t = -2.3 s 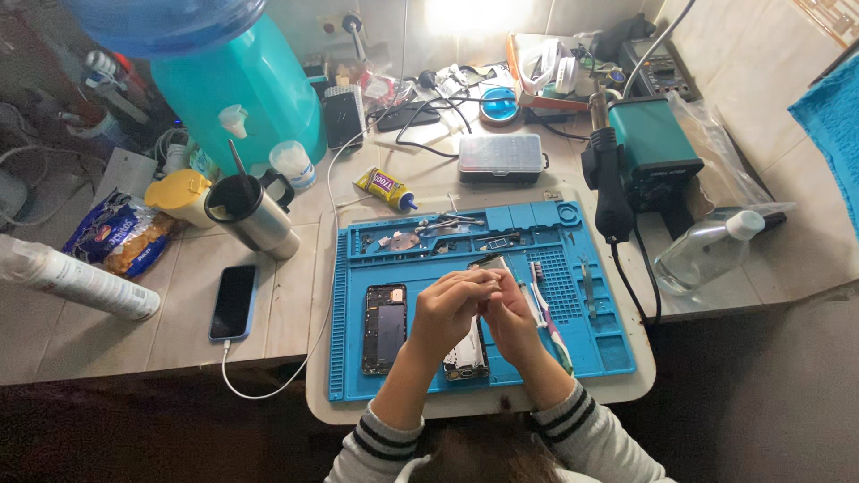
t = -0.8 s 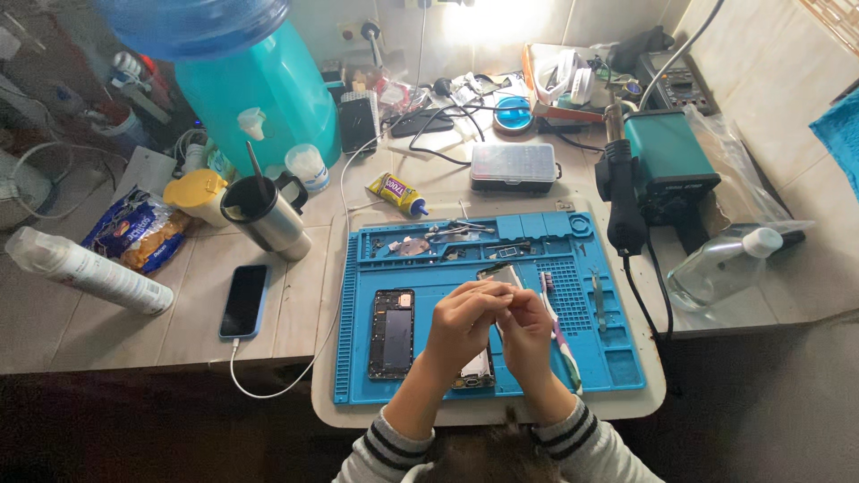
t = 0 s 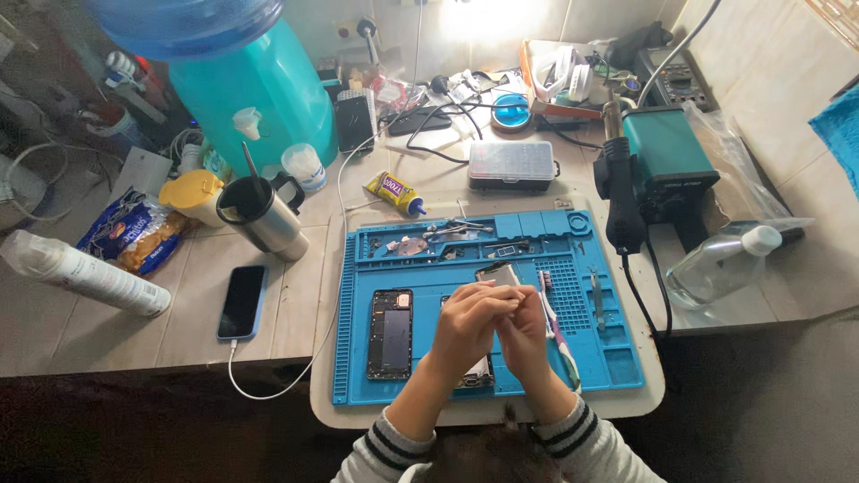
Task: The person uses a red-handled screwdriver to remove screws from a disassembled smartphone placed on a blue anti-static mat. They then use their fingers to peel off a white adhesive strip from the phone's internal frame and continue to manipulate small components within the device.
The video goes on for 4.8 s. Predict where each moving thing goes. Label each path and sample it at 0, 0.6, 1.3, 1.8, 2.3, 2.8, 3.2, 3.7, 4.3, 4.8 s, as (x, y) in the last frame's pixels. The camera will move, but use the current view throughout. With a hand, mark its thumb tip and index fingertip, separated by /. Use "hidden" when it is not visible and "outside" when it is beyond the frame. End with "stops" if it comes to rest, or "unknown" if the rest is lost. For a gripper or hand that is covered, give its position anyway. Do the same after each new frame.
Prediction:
left hand: (512, 305)/(519, 307) (520, 303)/(515, 303) (522, 308)/(517, 312) (517, 307)/(521, 307) (516, 299)/(523, 300) (502, 297)/(508, 297) (512, 302)/(514, 300) (510, 304)/(513, 304) (522, 326)/(508, 311) (508, 309)/(500, 312)
right hand: (496, 313)/(503, 294) (498, 306)/(497, 299) (509, 309)/(492, 307) (504, 306)/(500, 297) (517, 297)/(499, 296) (493, 304)/(492, 292) (505, 305)/(492, 298) (491, 311)/(493, 303) (495, 320)/(479, 312) (496, 310)/(487, 307)

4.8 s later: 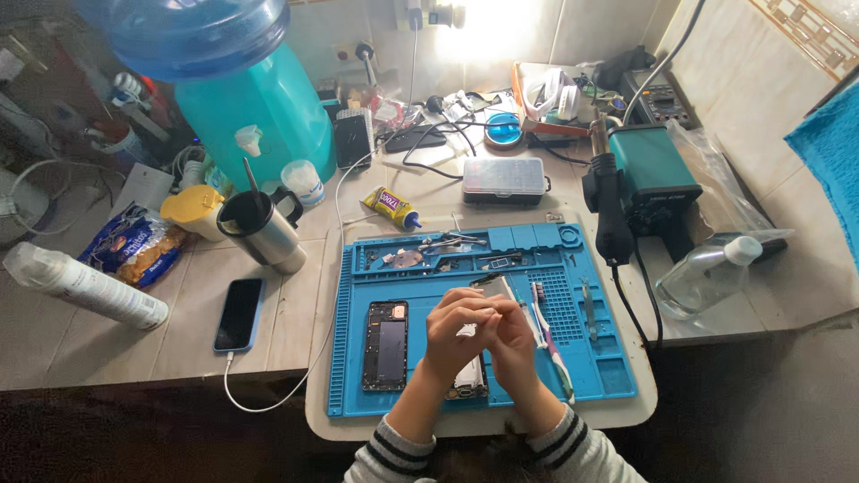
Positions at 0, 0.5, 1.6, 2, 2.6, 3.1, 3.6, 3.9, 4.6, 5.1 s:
small phone component with white adhesive: (498, 314) (500, 314) (503, 305) (505, 303) (512, 309) (515, 307) (507, 305) (501, 301) (501, 302) (510, 304)
left hand: (501, 315)/(493, 318) (504, 314)/(495, 317) (508, 306)/(500, 311) (510, 306)/(501, 309) (518, 313)/(509, 315) (520, 310)/(513, 309) (510, 309)/(503, 307) (504, 307)/(496, 306) (504, 309)/(496, 308) (514, 310)/(504, 310)
right hand: (490, 317)/(481, 315) (488, 315)/(489, 314) (489, 310)/(483, 312) (489, 312)/(487, 312) (488, 313)/(493, 310) (493, 314)/(492, 310) (485, 318)/(490, 311) (482, 317)/(493, 297) (479, 319)/(484, 306) (490, 320)/(506, 299)

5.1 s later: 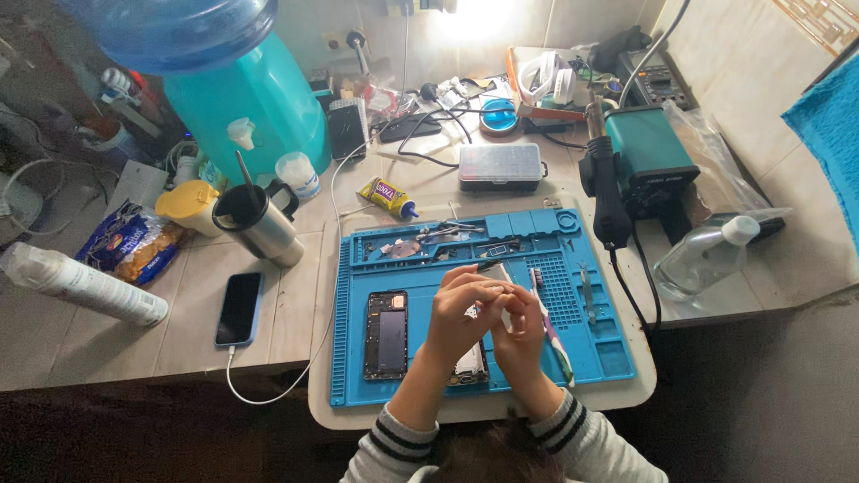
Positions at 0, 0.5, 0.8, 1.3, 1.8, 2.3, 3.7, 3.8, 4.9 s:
small phone component with white adhesive: (507, 291) (502, 290) (496, 289) (498, 291) (503, 292) (507, 297) (507, 302) (504, 301) (455, 291)
left hand: (511, 296)/(501, 297) (506, 295)/(500, 293) (500, 292)/(493, 293) (501, 295)/(494, 298) (506, 299)/(498, 301) (509, 299)/(501, 304) (509, 305)/(502, 307) (507, 303)/(497, 305) (455, 300)/(458, 291)
right hand: (488, 307)/(503, 286) (486, 306)/(502, 280) (474, 306)/(496, 279) (472, 306)/(483, 303) (475, 311)/(486, 302) (487, 310)/(489, 305) (492, 305)/(485, 313) (493, 301)/(483, 311) (444, 319)/(442, 315)

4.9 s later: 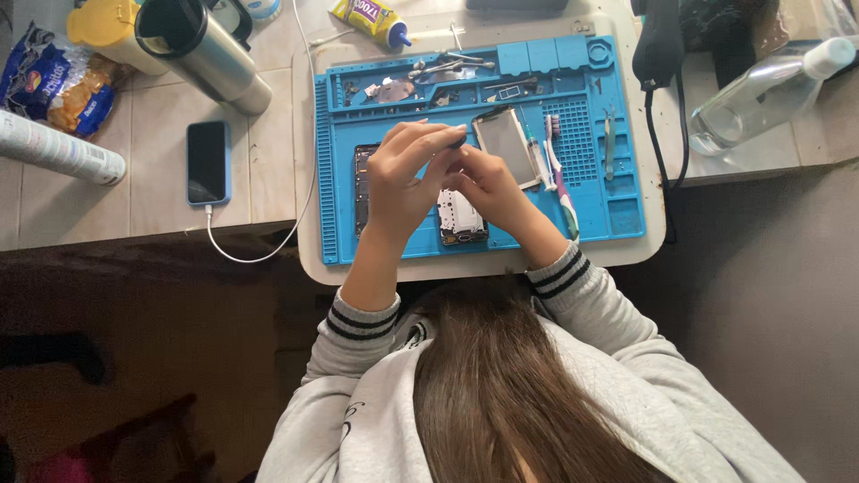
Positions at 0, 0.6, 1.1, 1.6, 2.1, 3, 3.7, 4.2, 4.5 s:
small phone component with white adhesive: (462, 136) (444, 131) (449, 126) (449, 129) (448, 128) (436, 144) stops
left hand: (461, 147)/(465, 135) (443, 139)/(446, 128) (448, 134)/(451, 123) (449, 137)/(454, 125) (448, 138)/(451, 126) (436, 141)/(434, 141) (439, 142)/(442, 140) (427, 137)/(432, 140) (435, 138)/(439, 141)
right hand: (445, 174)/(442, 170) (439, 180)/(437, 179) (443, 178)/(440, 180) (442, 177)/(444, 180) (441, 177)/(442, 178) (441, 161)/(440, 139) (441, 149)/(428, 162) (434, 149)/(426, 144) (425, 162)/(429, 160)

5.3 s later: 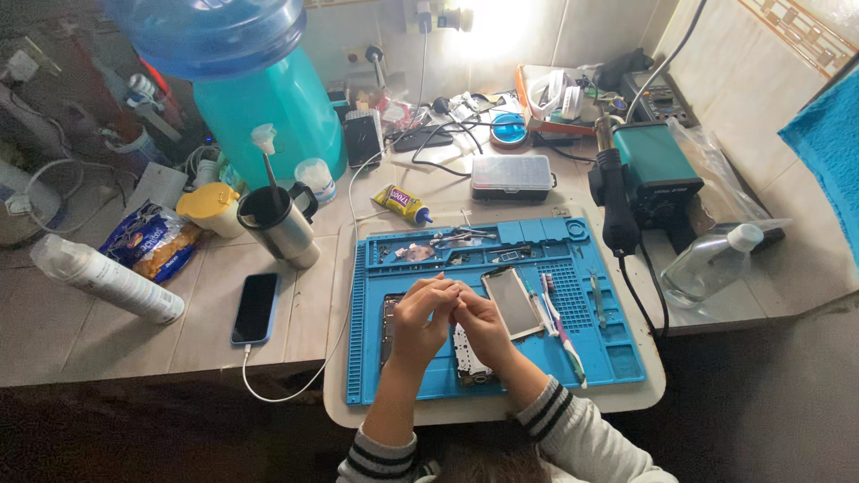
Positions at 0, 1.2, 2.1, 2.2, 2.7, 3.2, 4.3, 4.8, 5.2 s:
right hand: (451, 302)/(449, 321) (446, 311)/(451, 298) (454, 311)/(453, 290) (450, 310)/(453, 299) (452, 310)/(448, 302) (449, 312)/(452, 299) (450, 310)/(447, 305) (448, 315)/(452, 282) (447, 318)/(455, 306)

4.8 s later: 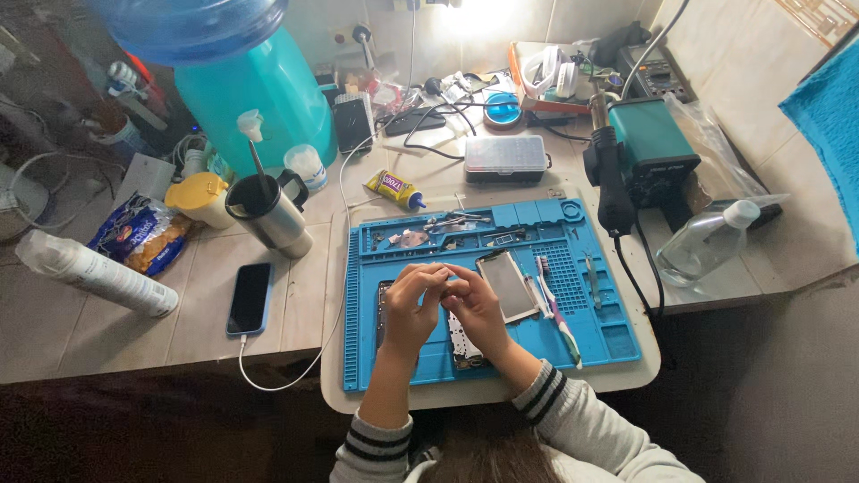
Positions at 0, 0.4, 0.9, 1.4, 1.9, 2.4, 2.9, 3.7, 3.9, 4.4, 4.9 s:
small phone component with white adhesive: (447, 280) (453, 286) (456, 284) (465, 290) (471, 290) (466, 289) (460, 285) (450, 288) stops
left hand: (445, 276)/(448, 280) (453, 283)/(455, 285) (455, 283)/(458, 284) (467, 288)/(468, 289) (469, 291)/(472, 290) (467, 286)/(467, 285) (460, 285)/(462, 283) (449, 286)/(450, 284) stops
right hand: (442, 300)/(445, 266) (441, 303)/(448, 290) (444, 295)/(440, 295) (465, 285)/(449, 292) (472, 289)/(451, 294) (467, 292)/(446, 279) (453, 293)/(446, 282) (440, 303)/(446, 282) (440, 304)/(447, 290) stops

